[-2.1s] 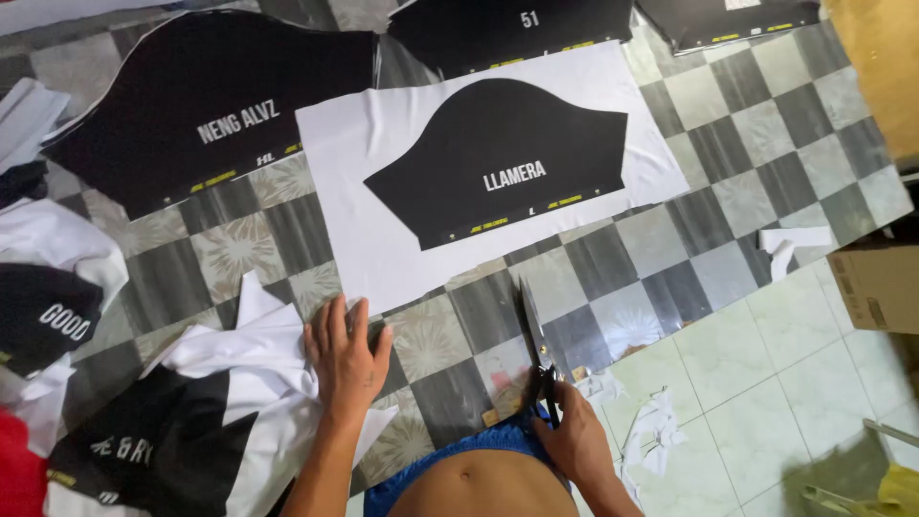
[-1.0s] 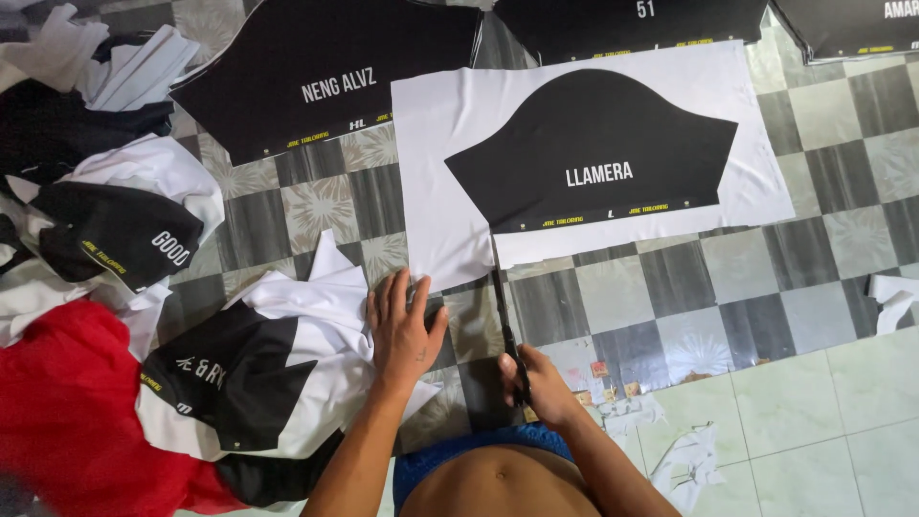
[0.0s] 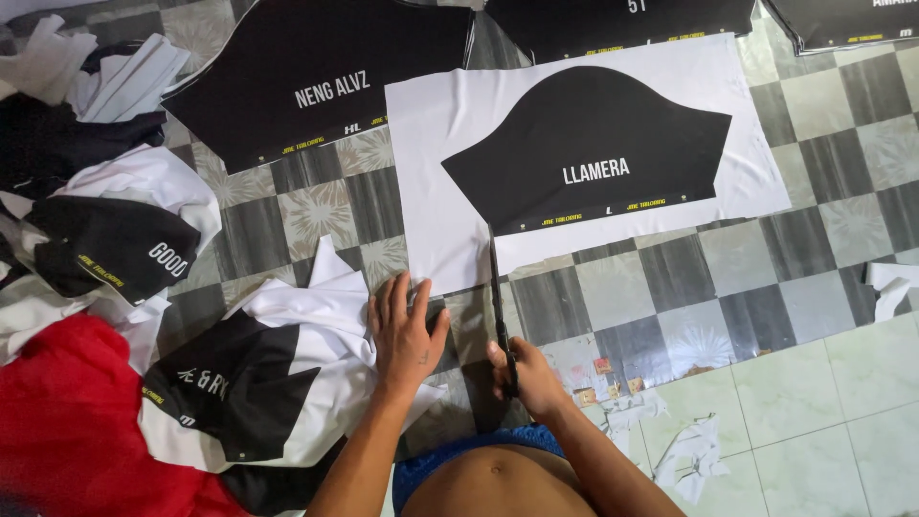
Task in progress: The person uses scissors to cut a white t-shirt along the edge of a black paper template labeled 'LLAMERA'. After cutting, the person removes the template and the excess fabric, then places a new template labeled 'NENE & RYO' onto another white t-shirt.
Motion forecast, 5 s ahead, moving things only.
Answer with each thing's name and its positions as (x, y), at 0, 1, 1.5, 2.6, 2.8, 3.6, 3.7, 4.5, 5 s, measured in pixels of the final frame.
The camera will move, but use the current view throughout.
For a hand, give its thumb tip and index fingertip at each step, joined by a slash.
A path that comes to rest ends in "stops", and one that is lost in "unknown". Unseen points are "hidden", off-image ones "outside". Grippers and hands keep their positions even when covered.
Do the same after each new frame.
black scissors: (501, 323) (512, 308) (528, 278) (518, 255) (515, 253) (494, 230) (488, 222) (743, 336) (758, 287)
white fabric with black LLAMERA sleeve panel: (590, 154) (589, 154) (588, 154) (596, 153) (596, 154) (590, 154) (589, 155) (606, 150) (624, 152)
left hand: (444, 311)/(426, 282) (445, 311)/(426, 282) (445, 309)/(427, 280) (439, 286)/(426, 283) (438, 286)/(427, 282) (438, 287)/(424, 282) (437, 288)/(424, 282) (544, 265)/(534, 240) (579, 251)/(559, 229)
right hand: (484, 342)/(500, 364) (500, 324)/(511, 344) (526, 292)/(537, 310) (511, 272)/(527, 282) (510, 275)/(528, 285) (485, 246)/(508, 259) (474, 235)/(499, 253) (759, 358)/(754, 391) (758, 304)/(763, 335)

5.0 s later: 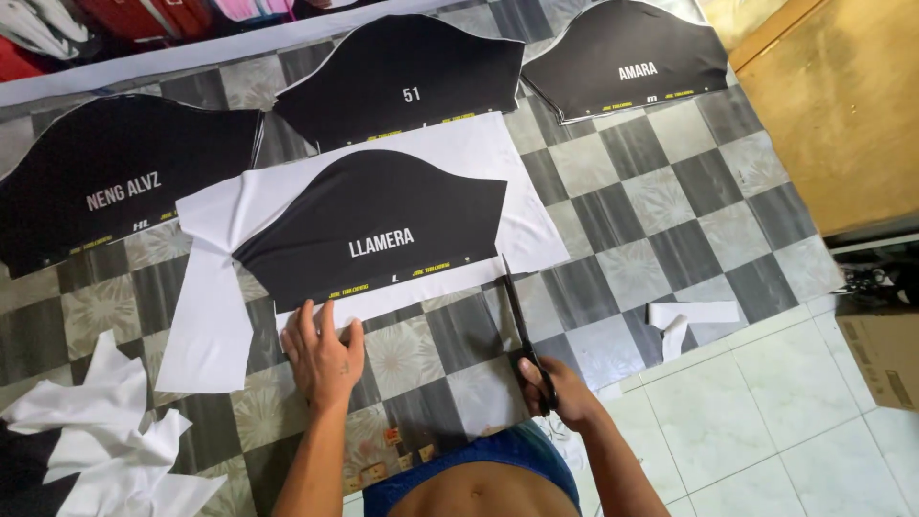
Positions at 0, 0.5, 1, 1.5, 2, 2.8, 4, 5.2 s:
black scissors: (524, 342) (527, 331) (524, 324) (524, 322) (520, 312) (525, 324) (489, 311) (482, 284)
left hand: (353, 321)/(329, 303) (355, 321)/(331, 302) (356, 321)/(332, 302) (355, 321)/(332, 303) (354, 321)/(330, 301) (354, 320)/(331, 302) (368, 332)/(347, 306) (365, 333)/(347, 308)
right hand: (520, 359)/(536, 389) (523, 352)/(544, 379) (519, 344)/(538, 367) (518, 343)/(537, 362) (511, 327)/(529, 352) (518, 344)/(536, 361) (481, 326)/(486, 358) (466, 289)/(474, 323)

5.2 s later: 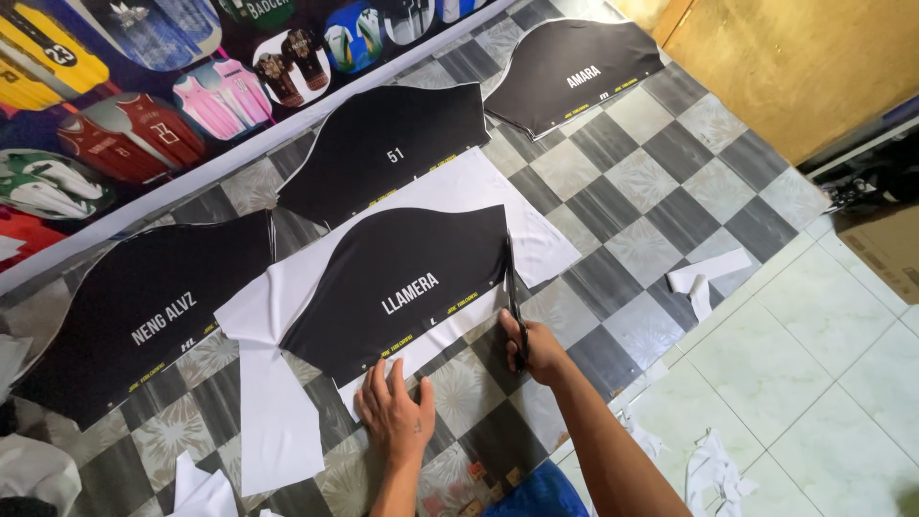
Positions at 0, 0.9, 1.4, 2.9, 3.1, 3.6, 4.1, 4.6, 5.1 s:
black scissors: (514, 302) (514, 281) (516, 267) (611, 367) (607, 354) (599, 350) (599, 352) (587, 350) (576, 351)
white fabric with black LLAMERA sleeve panel: (402, 281) (403, 277) (402, 278) (418, 348) stops
left hand: (423, 379)/(400, 361) (425, 376)/(400, 356) (425, 375)/(401, 358) (515, 425)/(493, 402) (502, 424)/(464, 413) (508, 420)/(466, 414) stops
right hand: (501, 310)/(518, 339) (500, 287)/(515, 312) (502, 273)/(514, 298) (650, 397)/(663, 400) (642, 380)/(659, 378) (634, 378)/(653, 373) (634, 381)/(653, 374) (616, 377)/(635, 374) (601, 379)/(622, 379)

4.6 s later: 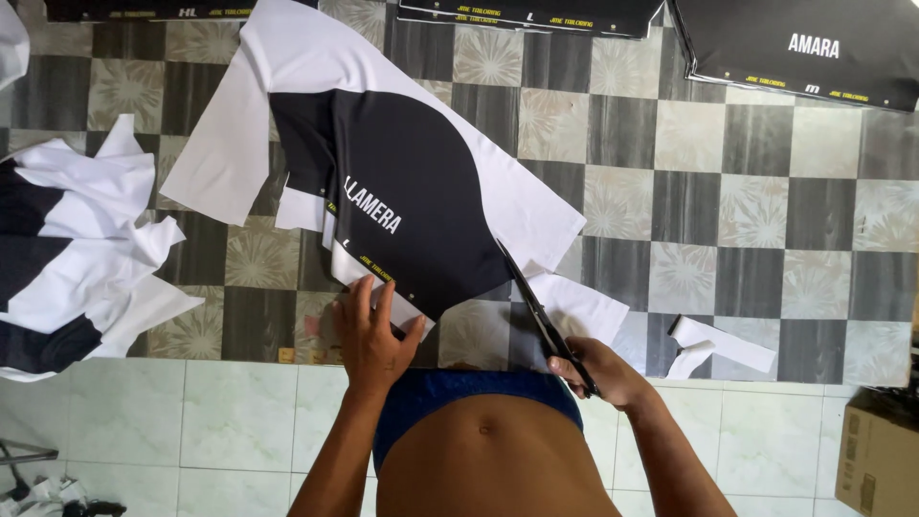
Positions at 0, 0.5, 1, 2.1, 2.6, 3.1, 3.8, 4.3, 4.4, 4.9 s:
black scissors: (543, 317) (533, 311) (521, 306) (492, 269) (490, 249) (498, 235) (509, 221) (509, 207) (509, 207) (543, 271)
white fabric with black LLAMERA sleeve panel: (395, 194) (393, 192) (393, 196) (391, 195) (390, 195) (391, 192) (391, 191) (388, 189) (387, 190) (401, 219)
left hand: (424, 317)/(392, 282) (426, 319)/(393, 282) (425, 328)/(397, 285) (425, 333)/(413, 281) (426, 333)/(413, 279) (428, 326)/(415, 273) (485, 257)/(467, 201) (486, 257)/(467, 200) (486, 257)/(466, 201) (479, 297)/(468, 258)
right hand: (546, 359)/(565, 370) (532, 350)/(550, 364) (511, 340)/(527, 357) (473, 295)/(487, 319) (477, 276)/(497, 299) (484, 264)/(509, 284) (494, 238)/(517, 257) (498, 228)/(522, 242) (499, 230)/(524, 241) (546, 311)/(560, 320)

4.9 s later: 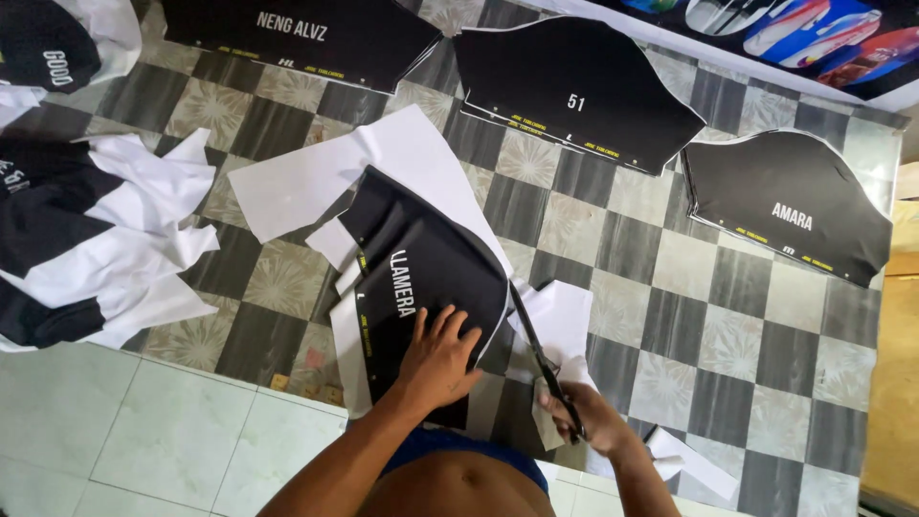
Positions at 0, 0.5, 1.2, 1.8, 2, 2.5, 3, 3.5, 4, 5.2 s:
black scissors: (541, 359) (529, 359) (525, 358) (522, 337) (529, 339) (553, 390) (537, 383) (533, 379) (527, 365) (526, 323)
white fabric with black LLAMERA sleeve panel: (424, 281) (421, 284) (421, 285) (421, 284) (418, 285) (417, 302) (413, 316) stops
left hand: (478, 371)/(476, 331) (489, 368)/(490, 321) (489, 369)/(489, 323) (488, 370)/(490, 322) (481, 374)/(484, 326) (488, 386)/(487, 353) (485, 383)/(485, 355) (489, 386)/(485, 353) stops
right hand: (539, 398)/(548, 409) (523, 385)/(539, 409) (516, 383)/(531, 407) (516, 363)/(528, 381) (524, 370)/(539, 384) (560, 426)/(569, 439) (538, 415)/(556, 432) (531, 407)/(552, 427) (528, 394)/(543, 412) (531, 355)/(551, 358)

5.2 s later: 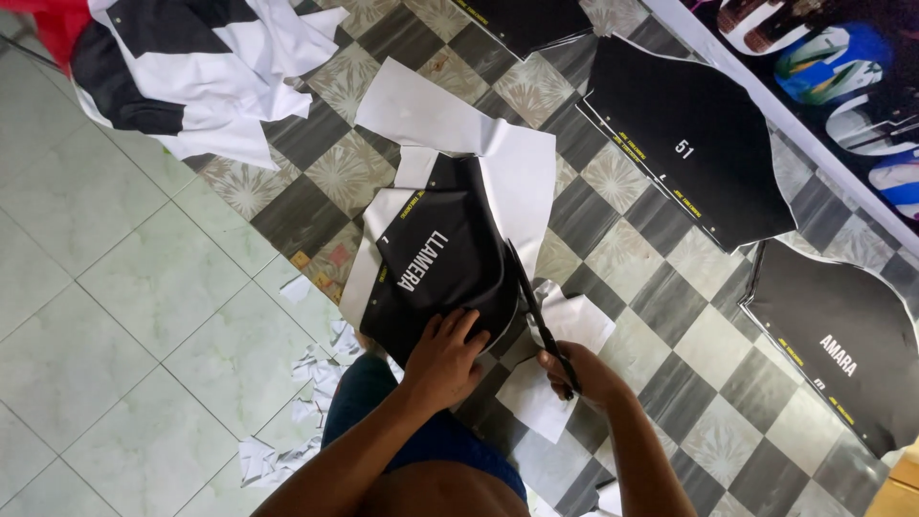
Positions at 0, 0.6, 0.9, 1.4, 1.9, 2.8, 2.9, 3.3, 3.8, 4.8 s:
black scissors: (541, 323) (540, 308) (551, 317) (545, 320) (531, 318) (517, 314) (514, 309) (504, 302) (494, 286) (483, 262)
left hand: (478, 366)/(486, 334) (479, 366)/(487, 337) (477, 363)/(482, 331) (409, 252)/(396, 218) (430, 281)/(408, 232) (429, 301)/(409, 239) stops
right hand: (532, 354)/(549, 366) (534, 339)/(551, 344) (544, 347)/(563, 357) (547, 356)/(556, 373) (527, 347)/(543, 361) (507, 345)/(525, 356) (505, 340)/(522, 354) (495, 330)/(508, 348) (482, 309)/(494, 332) (464, 277)/(480, 306)

